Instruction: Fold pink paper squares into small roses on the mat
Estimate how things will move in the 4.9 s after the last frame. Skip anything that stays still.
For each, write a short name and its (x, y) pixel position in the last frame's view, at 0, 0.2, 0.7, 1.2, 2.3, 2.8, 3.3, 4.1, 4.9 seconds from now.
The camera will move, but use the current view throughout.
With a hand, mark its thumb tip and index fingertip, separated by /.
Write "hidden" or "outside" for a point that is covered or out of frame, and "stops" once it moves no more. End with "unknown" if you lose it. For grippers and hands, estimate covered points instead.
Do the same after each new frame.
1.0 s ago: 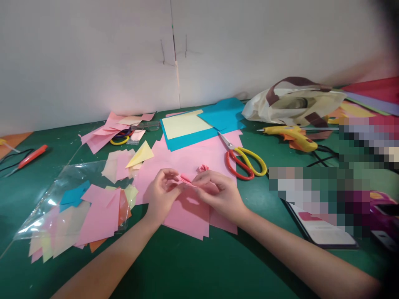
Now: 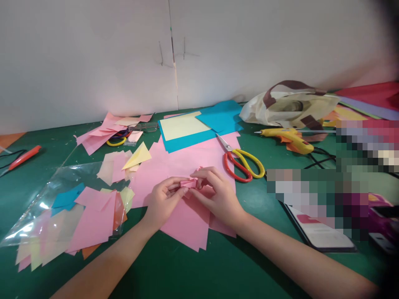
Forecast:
left hand: (189, 186)/(190, 180) (189, 186)/(190, 179) (190, 187)/(188, 180) (191, 190)/(190, 181) (191, 190)/(191, 178) (190, 187)/(188, 174) (190, 189)/(179, 164) (189, 187)/(182, 170) (188, 184)/(187, 177)
right hand: (193, 187)/(190, 180) (193, 188)/(188, 181) (197, 187)/(187, 179) (203, 184)/(194, 182) (195, 189)/(193, 189) (195, 187)/(195, 188) (191, 185)/(192, 184) (190, 186)/(192, 191) (190, 186)/(200, 195)

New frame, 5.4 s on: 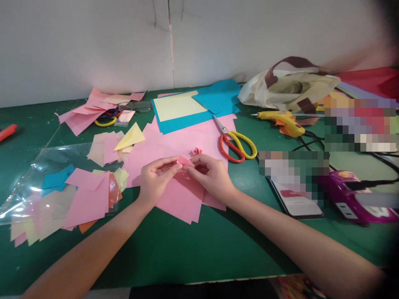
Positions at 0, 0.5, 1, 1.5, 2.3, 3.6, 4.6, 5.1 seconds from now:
small folded pink paper: (185, 163) (182, 165) (190, 164) (189, 167) (182, 168) (183, 165) (189, 171) (181, 169)
left hand: (182, 164)/(181, 157) (187, 171)/(185, 158) (187, 174)/(189, 163) (187, 171)/(182, 154) (182, 164)/(174, 146) (184, 165)/(182, 172) (186, 170)/(184, 183) (182, 165)/(182, 172)
right hand: (184, 166)/(188, 170) (184, 167)/(187, 170) (189, 167)/(193, 163) (191, 167)/(183, 165) (190, 170)/(180, 166) (185, 167)/(189, 173) (184, 169)/(192, 176) (184, 172)/(192, 170)

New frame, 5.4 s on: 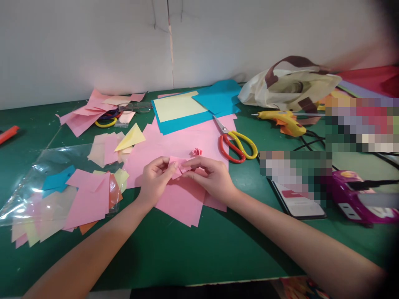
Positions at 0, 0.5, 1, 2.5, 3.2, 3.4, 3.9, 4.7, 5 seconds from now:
small folded pink paper: (177, 167) (183, 167) (183, 168) (186, 160) (187, 162) (187, 165) (188, 167) (182, 167) (183, 167)
left hand: (179, 163)/(177, 167) (181, 165)/(185, 160) (183, 167)/(186, 163) (184, 170)/(186, 157) (180, 168)/(184, 165) (180, 167)/(184, 162) (183, 167)/(183, 163) (180, 164)/(178, 168) (180, 167)/(171, 163)
right hand: (184, 173)/(182, 169) (188, 165)/(187, 167) (184, 171)/(184, 166) (189, 161)/(195, 168) (189, 167)/(184, 165) (186, 168)/(183, 166) (188, 166)/(189, 154) (187, 168)/(188, 151) (188, 166)/(192, 160)

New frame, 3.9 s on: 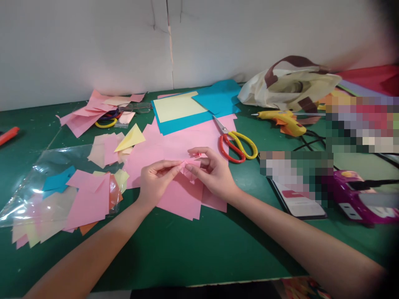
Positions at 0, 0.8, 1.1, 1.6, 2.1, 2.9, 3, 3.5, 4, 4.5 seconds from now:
small folded pink paper: (188, 167) (182, 167) (183, 167) (180, 164) (179, 165) (184, 164) (185, 165) (185, 164) (183, 165) (180, 166)
left hand: (182, 167)/(183, 164) (179, 164)/(178, 168) (180, 167)/(171, 164) (177, 163)/(176, 161) (177, 164)/(184, 161) (185, 170)/(186, 162) (184, 170)/(186, 164) (184, 170)/(185, 166) (180, 167)/(183, 166) (186, 169)/(187, 168)
right hand: (188, 166)/(189, 154) (187, 168)/(188, 151) (188, 166)/(192, 161) (189, 169)/(183, 168) (188, 170)/(183, 170) (188, 168)/(187, 167) (188, 169)/(188, 166) (187, 167)/(189, 156) (188, 166)/(186, 167) (190, 164)/(189, 164)

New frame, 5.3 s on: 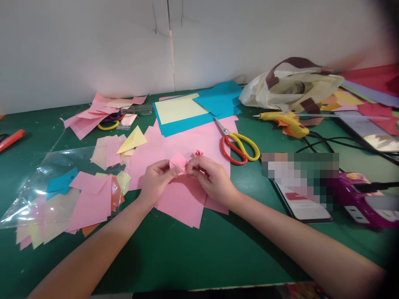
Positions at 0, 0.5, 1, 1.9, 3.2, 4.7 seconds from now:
left hand: (182, 165)/(181, 172) (186, 170)/(185, 169) (189, 170)/(189, 171) (181, 166)/(182, 163) (183, 168)/(181, 161) (184, 170)/(180, 161)
right hand: (194, 169)/(189, 175) (188, 169)/(196, 167) (187, 169)/(188, 171) (187, 168)/(192, 171) (190, 169)/(185, 165) (190, 170)/(187, 172)

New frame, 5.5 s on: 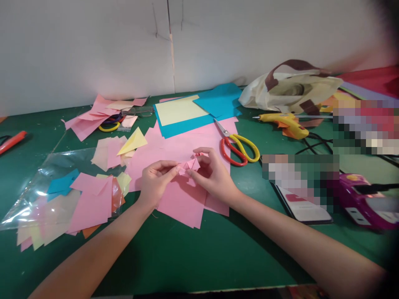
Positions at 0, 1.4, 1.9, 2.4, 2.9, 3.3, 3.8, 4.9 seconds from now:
left hand: (180, 167)/(178, 163) (183, 170)/(182, 172) (185, 172)/(183, 165) (184, 171)/(177, 163) (185, 172)/(177, 159) (184, 170)/(177, 158) (185, 172)/(176, 156) (186, 173)/(178, 159)
right hand: (189, 172)/(193, 155) (187, 174)/(189, 160) (189, 173)/(199, 165) (191, 169)/(194, 167) (191, 173)/(187, 173) (190, 175)/(187, 174) (189, 171)/(194, 158) (190, 174)/(191, 160)

